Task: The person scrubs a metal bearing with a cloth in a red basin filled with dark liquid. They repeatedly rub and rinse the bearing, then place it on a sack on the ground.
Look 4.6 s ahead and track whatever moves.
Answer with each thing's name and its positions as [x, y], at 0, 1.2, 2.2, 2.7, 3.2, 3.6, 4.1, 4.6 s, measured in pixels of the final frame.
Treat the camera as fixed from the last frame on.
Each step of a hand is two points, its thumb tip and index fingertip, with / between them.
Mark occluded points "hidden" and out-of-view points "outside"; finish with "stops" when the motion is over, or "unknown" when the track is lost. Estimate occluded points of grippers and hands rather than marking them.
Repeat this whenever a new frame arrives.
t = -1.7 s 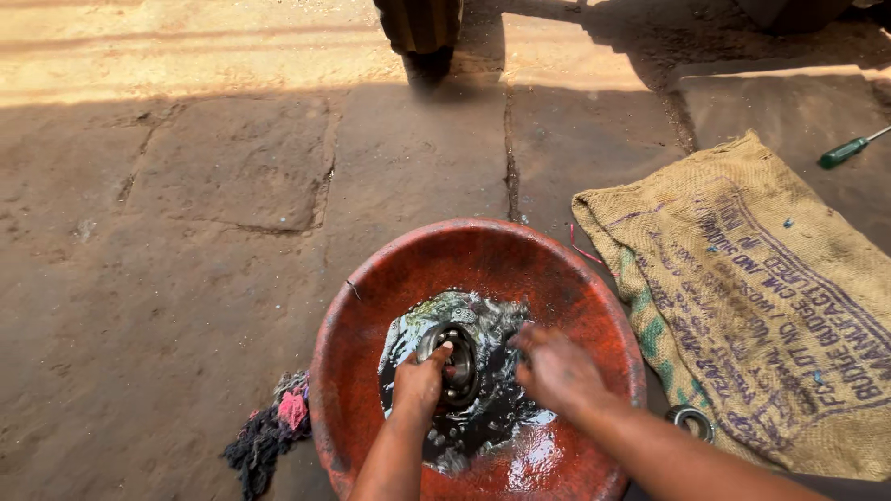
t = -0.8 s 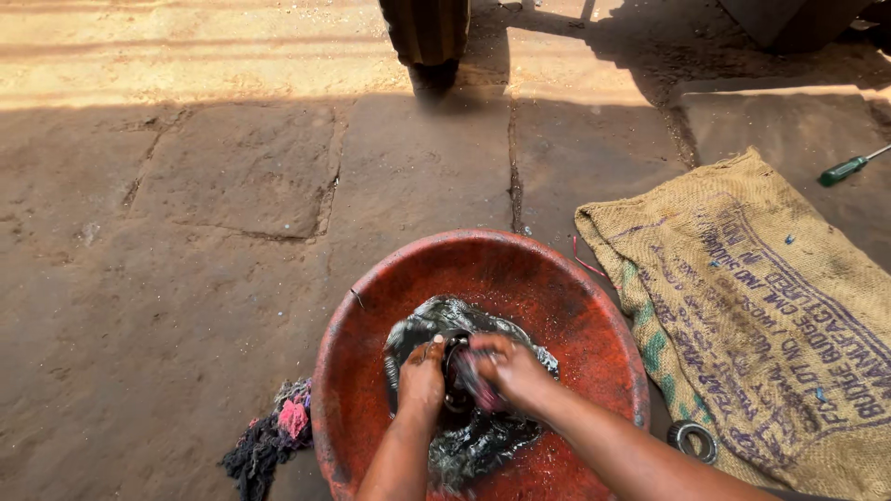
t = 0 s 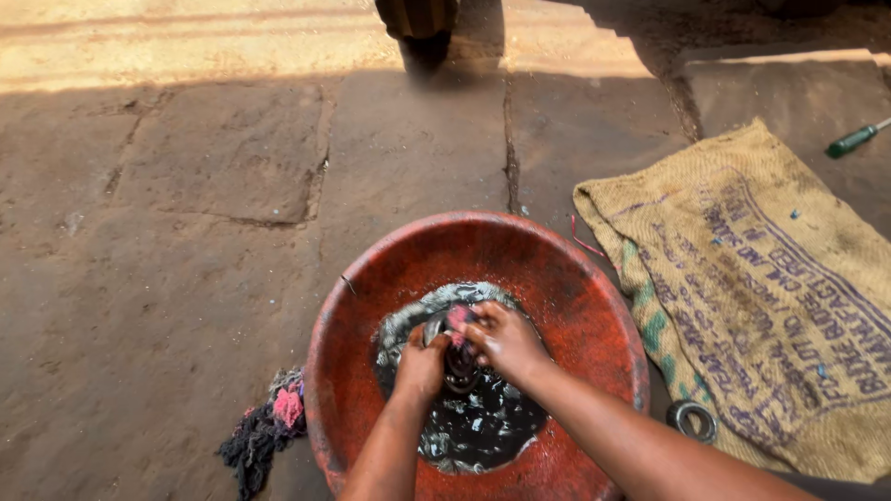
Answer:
large metal ball bearing: [454, 358] [496, 312] [458, 284] [465, 275] [474, 281] [473, 284] [483, 280] [474, 286]
small pink and dark scrubbing cloth: [462, 326] [490, 248] [477, 223] [498, 260] [520, 239] [516, 249] [535, 250] [490, 249]
left hand: [446, 331]/[438, 323] [483, 281]/[487, 292] [400, 202]/[451, 232] [389, 206]/[460, 231] [450, 239]/[458, 249] [440, 242]/[456, 260] [460, 239]/[462, 240] [462, 238]/[455, 248]
right hand: [463, 330]/[464, 324] [483, 259]/[486, 267] [466, 213]/[462, 207] [501, 209]/[476, 212] [499, 241]/[502, 241] [505, 257]/[495, 262] [537, 224]/[525, 231] [489, 235]/[494, 226]

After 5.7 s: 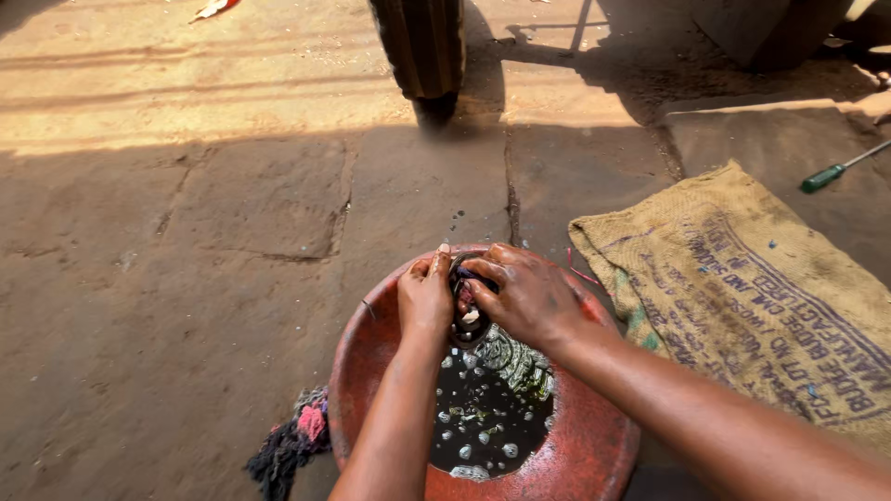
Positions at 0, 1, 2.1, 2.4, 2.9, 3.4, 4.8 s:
large metal ball bearing: [468, 298] [462, 300] [465, 260] [475, 309] [462, 283] [471, 290] [463, 276]
small pink and dark scrubbing cloth: [469, 287] [464, 271] [468, 245] [477, 265] [470, 268] [474, 286] [477, 257]
left hand: [442, 251]/[454, 272] [443, 245]/[461, 264] [459, 243]/[483, 266] [450, 248]/[466, 274] [429, 227]/[451, 245] [445, 242]/[464, 259] [444, 221]/[473, 240]
right hand: [469, 286]/[467, 265] [471, 283]/[475, 273] [489, 264]/[483, 253] [486, 274]/[485, 253] [475, 277]/[480, 266] [473, 282]/[473, 276] [473, 266]/[473, 245]

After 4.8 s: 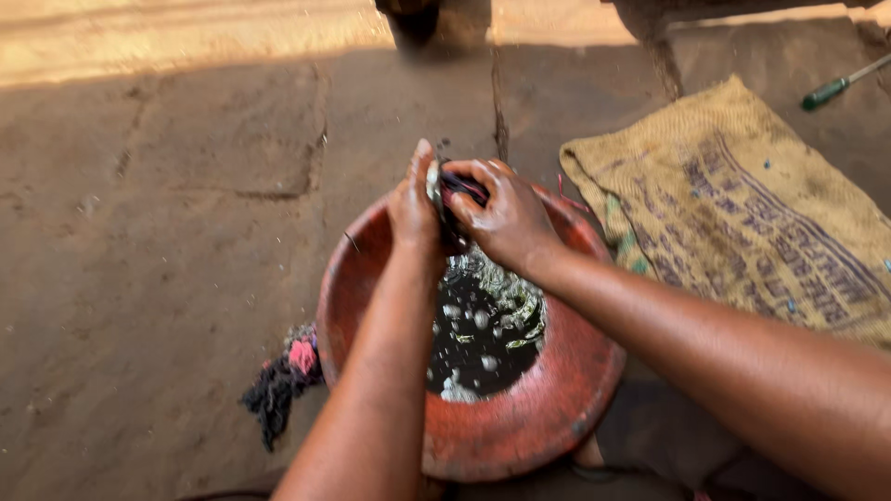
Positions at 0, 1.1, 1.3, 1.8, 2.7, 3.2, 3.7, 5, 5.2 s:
large metal ball bearing: [447, 212] [448, 220] [437, 217] [455, 218] [467, 227] [489, 244] [496, 233] [465, 272] [465, 272]
small pink and dark scrubbing cloth: [461, 189] [463, 166] [438, 174] [461, 165] [497, 191] hidden hidden [507, 318] [510, 317]
left hand: [422, 148]/[457, 171] [411, 150]/[437, 177] [399, 150]/[424, 176] [427, 154]/[446, 184] [434, 161]/[466, 192] [436, 188]/[467, 210] [470, 203]/[475, 211] [466, 234]/[456, 248] [463, 237]/[452, 252]
right hand: [457, 200]/[457, 176] [442, 170]/[446, 160] [435, 187]/[431, 159] [459, 182]/[456, 163] [508, 184]/[506, 181] [507, 183]/[490, 224] [513, 176]/[501, 201] [538, 325]/[513, 300] [524, 357]/[517, 349]

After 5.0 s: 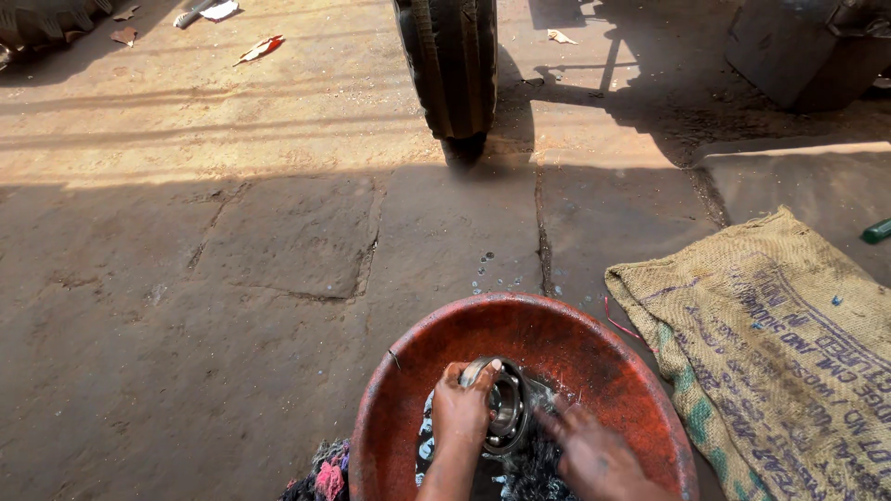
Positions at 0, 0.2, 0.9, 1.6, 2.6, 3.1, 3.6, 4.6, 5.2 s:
large metal ball bearing: [494, 405] [493, 405] [492, 422] [512, 390] [507, 369] [521, 362] [494, 344] [496, 393] [483, 367]
small pink and dark scrubbing cloth: [536, 452] [539, 451] [552, 447] [519, 345] [546, 323] [560, 313] [528, 322] hidden [488, 387]
left hand: [496, 365]/[485, 377] [493, 368]/[482, 382] [485, 380]/[490, 390] [464, 345]/[506, 357] [465, 329]/[493, 338] [495, 330]/[505, 338] [460, 324]/[494, 337] [450, 351]/[477, 350] [442, 344]/[467, 341]
right hand: [570, 465]/[542, 432] [555, 500]/[546, 488] [549, 447]/[552, 444] [515, 361]/[520, 343] [561, 347]/[546, 361] [541, 310]/[534, 316] [504, 344]/[516, 316] [556, 467]/[545, 452] [481, 396]/[476, 369]

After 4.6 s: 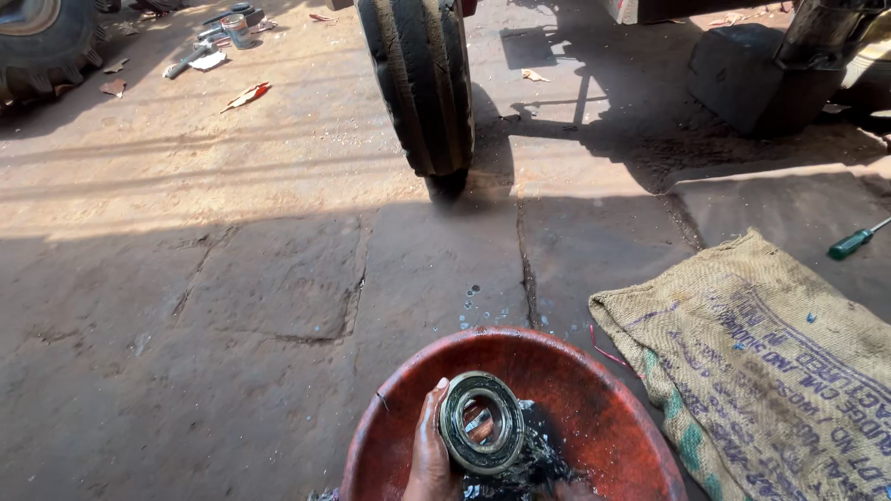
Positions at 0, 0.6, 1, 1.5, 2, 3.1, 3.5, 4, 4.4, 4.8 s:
large metal ball bearing: [482, 422] [468, 395] [484, 403] [490, 404] [474, 390] [479, 371] [462, 373] [489, 378] [494, 386] [502, 393]
small pink and dark scrubbing cloth: hidden [472, 417] [524, 377] [491, 370] [480, 425] [477, 363] [470, 367] [494, 337] [495, 346] [511, 351]
left hand: [434, 381]/[461, 379] [426, 375]/[452, 370] [448, 375]/[461, 363] [455, 368]/[478, 362] [441, 369]/[449, 357] [440, 327]/[471, 331] [433, 328]/[457, 333] [461, 340]/[473, 340] [462, 342]/[476, 342] [473, 355]/[481, 349]
right hand: [549, 495]/[538, 479] [464, 426]/[459, 398] [515, 385]/[518, 370] [484, 381]/[489, 369] [476, 435]/[483, 420] [474, 365]/[471, 346] [457, 360]/[465, 345] [471, 346]/[479, 338] [476, 360]/[481, 351] [489, 360]/[496, 352]

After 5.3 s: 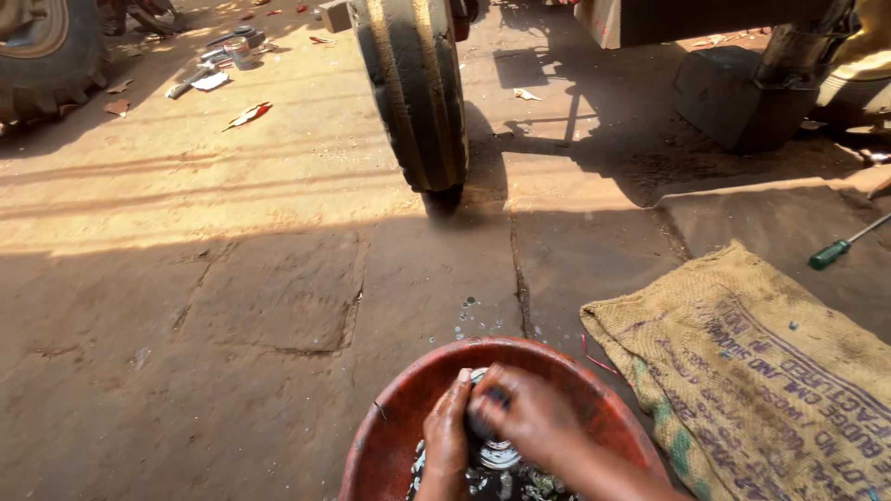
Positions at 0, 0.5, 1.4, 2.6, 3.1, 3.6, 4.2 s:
large metal ball bearing: [491, 422] [499, 416] [497, 399] [497, 412] [502, 413] [492, 417] [469, 471]
small pink and dark scrubbing cloth: [490, 404] [501, 367] [518, 367] [506, 384] [520, 415] [532, 442] outside
left hand: [459, 383]/[472, 378] [463, 384]/[476, 372] [509, 411]/[503, 386] [464, 363]/[501, 376] [472, 356]/[489, 364] [446, 373]/[473, 359] [463, 431]/[461, 431]
right hand: [473, 402]/[479, 396] [484, 379]/[492, 376] [497, 366]/[500, 363] [499, 387]/[498, 370] [503, 367]/[500, 367] [525, 404]/[509, 441] outside

